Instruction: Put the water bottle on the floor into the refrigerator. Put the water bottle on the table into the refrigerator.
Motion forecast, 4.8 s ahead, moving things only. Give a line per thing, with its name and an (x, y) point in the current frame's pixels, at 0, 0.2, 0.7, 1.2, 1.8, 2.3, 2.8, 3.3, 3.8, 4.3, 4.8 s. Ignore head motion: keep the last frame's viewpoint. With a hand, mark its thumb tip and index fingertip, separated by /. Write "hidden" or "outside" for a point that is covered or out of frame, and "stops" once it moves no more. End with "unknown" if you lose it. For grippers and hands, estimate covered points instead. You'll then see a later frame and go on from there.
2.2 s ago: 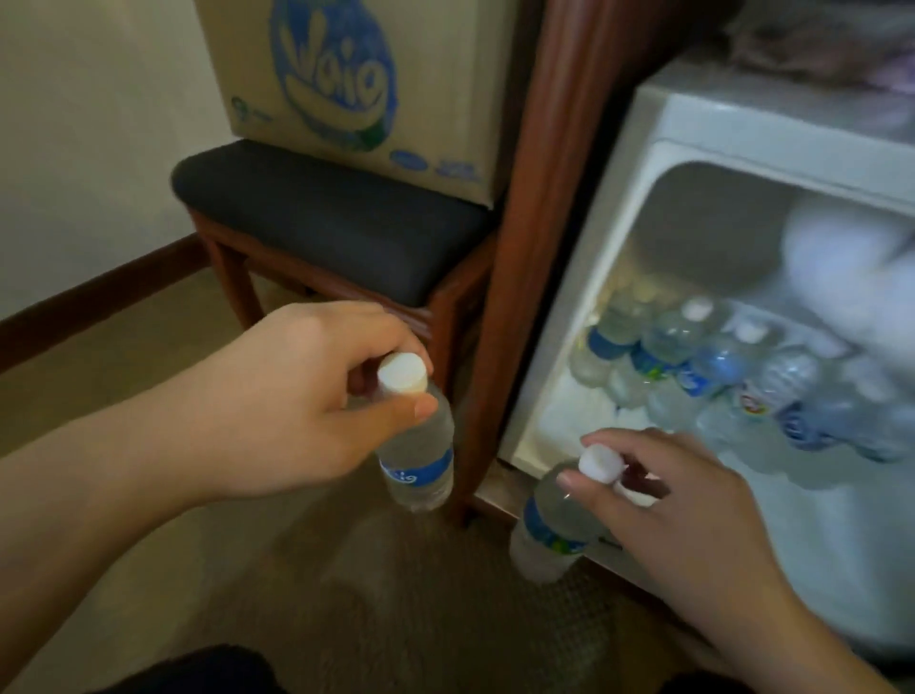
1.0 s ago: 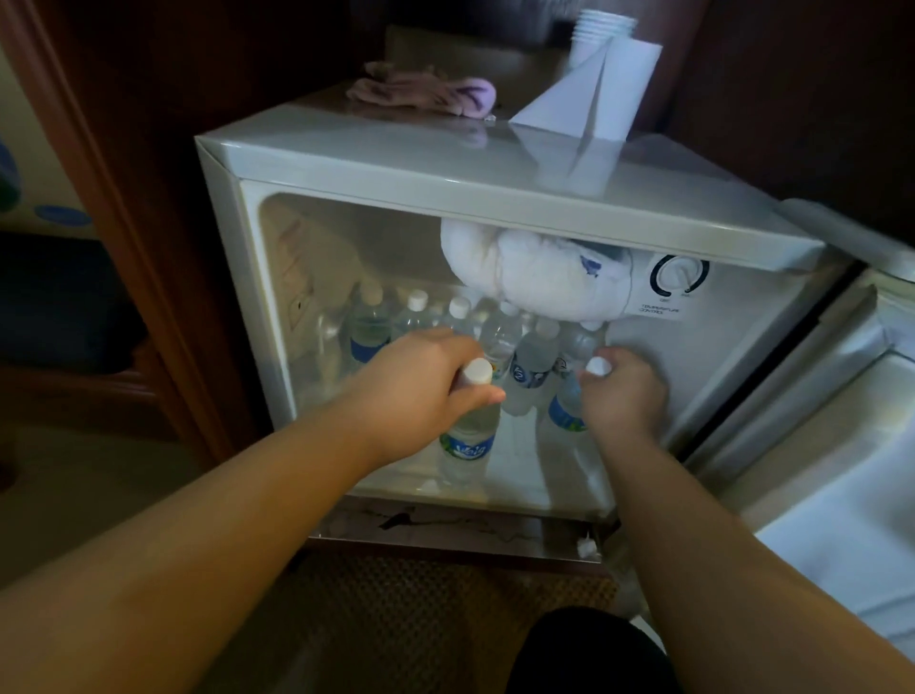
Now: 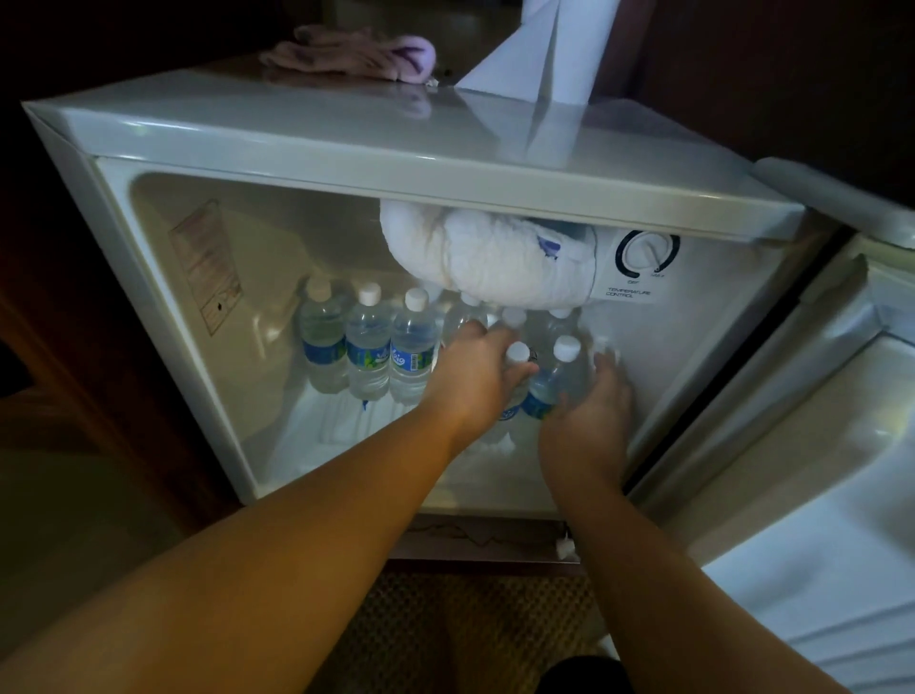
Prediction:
water bottle with blue logo label: hidden hidden hidden hidden outside outside outside outside hidden hidden (117, 306)
left hand: (532, 364)/(514, 350) (533, 355)/(514, 332) (528, 357)/(499, 325) (449, 424)/(429, 388) unknown
right hand: (569, 399)/(602, 349) (527, 459)/(550, 411) (472, 534)/(475, 472) (452, 549)/(472, 477) unknown

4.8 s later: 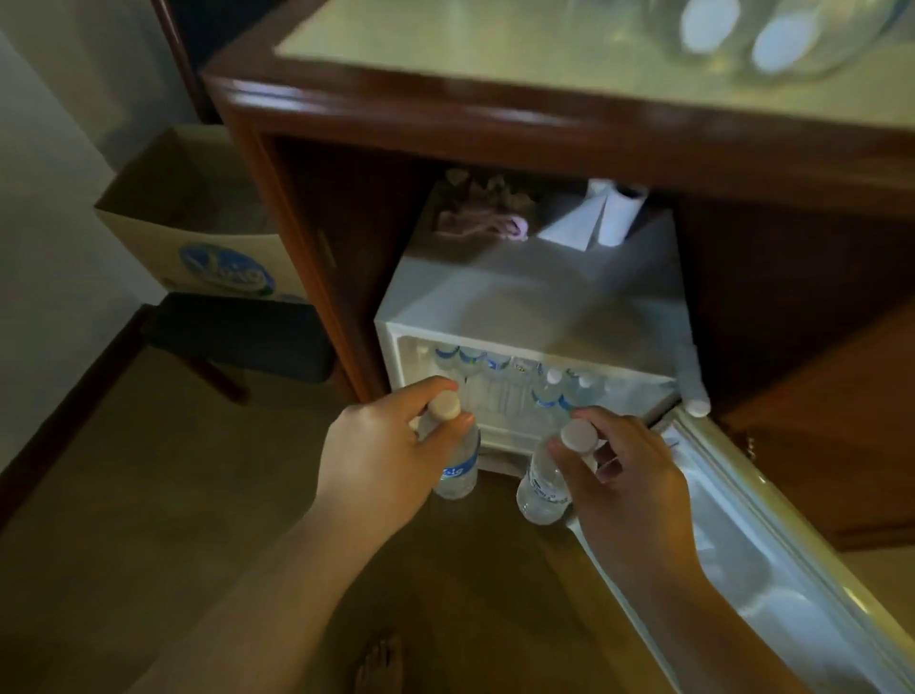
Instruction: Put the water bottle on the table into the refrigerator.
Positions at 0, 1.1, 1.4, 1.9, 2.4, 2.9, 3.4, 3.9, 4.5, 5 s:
water bottle with blue logo label: (453, 451) (473, 393) (472, 394) (483, 385) (494, 382) (491, 390) stops
clear water bottle with white label: (550, 479) (511, 396) stops
clear water bottle with white-green label: (703, 21) (703, 21) (703, 21) (703, 21) (703, 21) (703, 21) (703, 21) (703, 21) (703, 21) outside
left hand: (466, 415)/(461, 408) (478, 388)/(472, 376) (478, 385)/(472, 370) (493, 374)/(489, 362) (506, 373)/(501, 362) (508, 383)/(498, 354) (488, 392)/(476, 354) outside outside outside
right hand: (553, 447)/(566, 425) (518, 373)/(525, 369) (518, 372)/(524, 366) (548, 400)/(553, 393) (564, 363)/(575, 334) (564, 362)/(575, 335) (559, 367)/(572, 333) outside outside outside

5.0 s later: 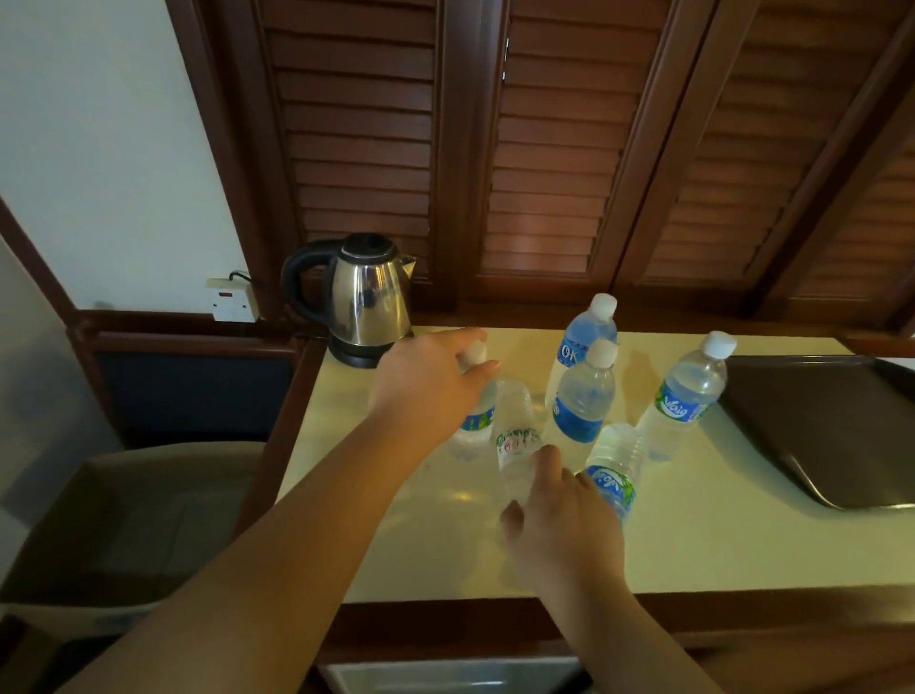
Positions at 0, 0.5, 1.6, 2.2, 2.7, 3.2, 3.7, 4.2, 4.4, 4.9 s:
water bottle with blue-green label: (476, 403) (431, 646) outside outside outside outside outside (384, 675) stops
clear water bottle with white-green label: (516, 436) (542, 562) outside (400, 633) (405, 622) (404, 649) stops
left hand: (496, 355)/(481, 325) (455, 663)/(425, 591) outside outside outside outside outside/(386, 677) (388, 652)/(386, 639) (382, 651)/(385, 636) (374, 661)/(382, 632)
right hand: (513, 490)/(537, 459) (654, 653)/(656, 587) outside (392, 661)/(392, 640) (398, 643)/(397, 624) (395, 683)/(398, 661) (445, 648)/(448, 604) (446, 642)/(446, 604) stops

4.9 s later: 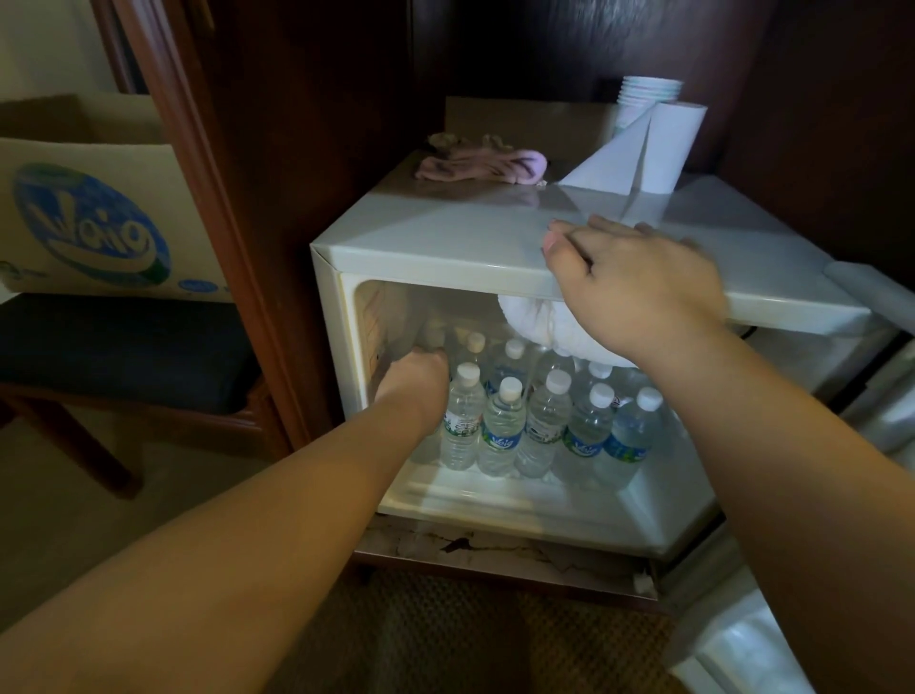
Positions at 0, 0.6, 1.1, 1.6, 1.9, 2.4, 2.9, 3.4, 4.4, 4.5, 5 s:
water bottle with blue-green label: (427, 436) (424, 399) stops
left hand: (413, 389)/(430, 365) (390, 319)/(373, 272) unknown
right hand: (562, 230)/(555, 217) (561, 235)/(559, 217) outside unknown

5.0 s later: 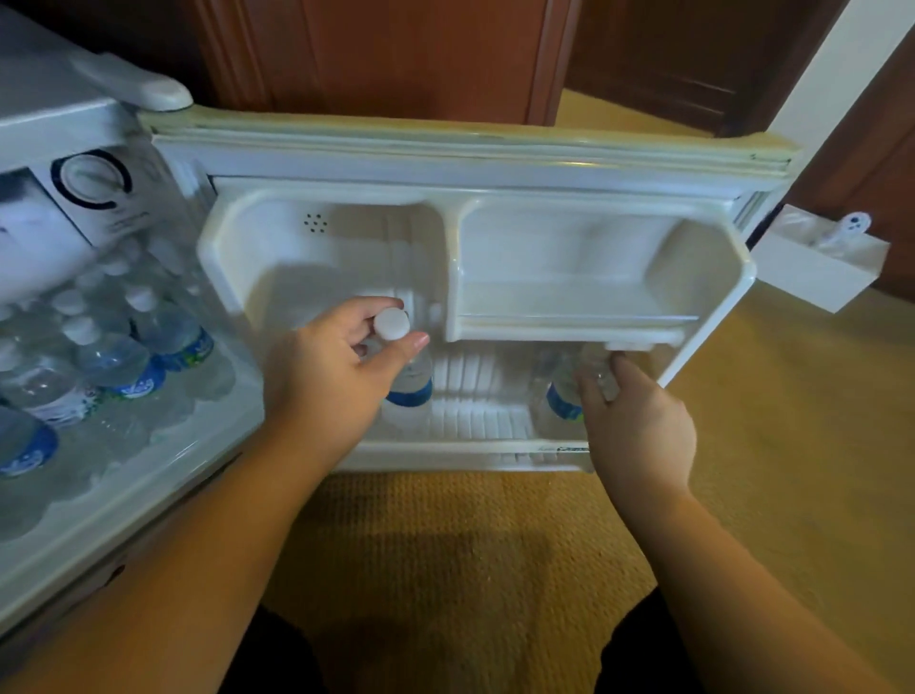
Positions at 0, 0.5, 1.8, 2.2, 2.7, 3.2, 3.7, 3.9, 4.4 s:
water bottle with plain blue label: (405, 372) (477, 399) (503, 397) stops
left hand: (422, 334)/(399, 311) (498, 369)/(477, 349) unknown
right hand: (594, 372)/(604, 381) (581, 393)/(610, 358) outside unknown

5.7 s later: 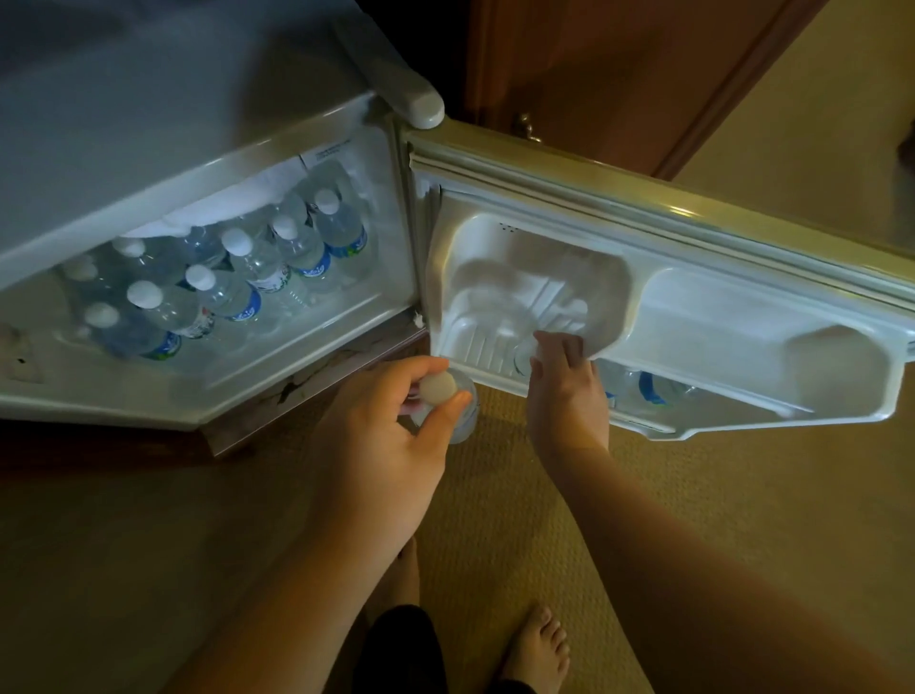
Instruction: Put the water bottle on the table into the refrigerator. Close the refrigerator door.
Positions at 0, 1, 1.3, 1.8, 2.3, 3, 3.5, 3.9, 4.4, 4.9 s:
water bottle with blue OK label: (450, 405) (514, 316) (514, 320) (513, 335) (498, 360) hidden hidden hidden hidden hidden
mini refrigerator door: (650, 293) (650, 293) (672, 299) (670, 297) (663, 338) (449, 489) (227, 485) (133, 392) (128, 309) (146, 307)
left hand: (458, 398)/(437, 367) (527, 317)/(517, 286) (522, 325)/(519, 302) (500, 338)/(509, 321) (242, 344)/(238, 278) outside outside outside outside outside
right hand: (542, 381)/(539, 345) (720, 191)/(748, 126) (683, 197)/(681, 182) (682, 194)/(679, 182) (677, 220)/(675, 208) (469, 424)/(510, 384) (214, 427)/(216, 330) (113, 396)/(87, 272) (32, 322)/(43, 192) (86, 391)/(27, 188)

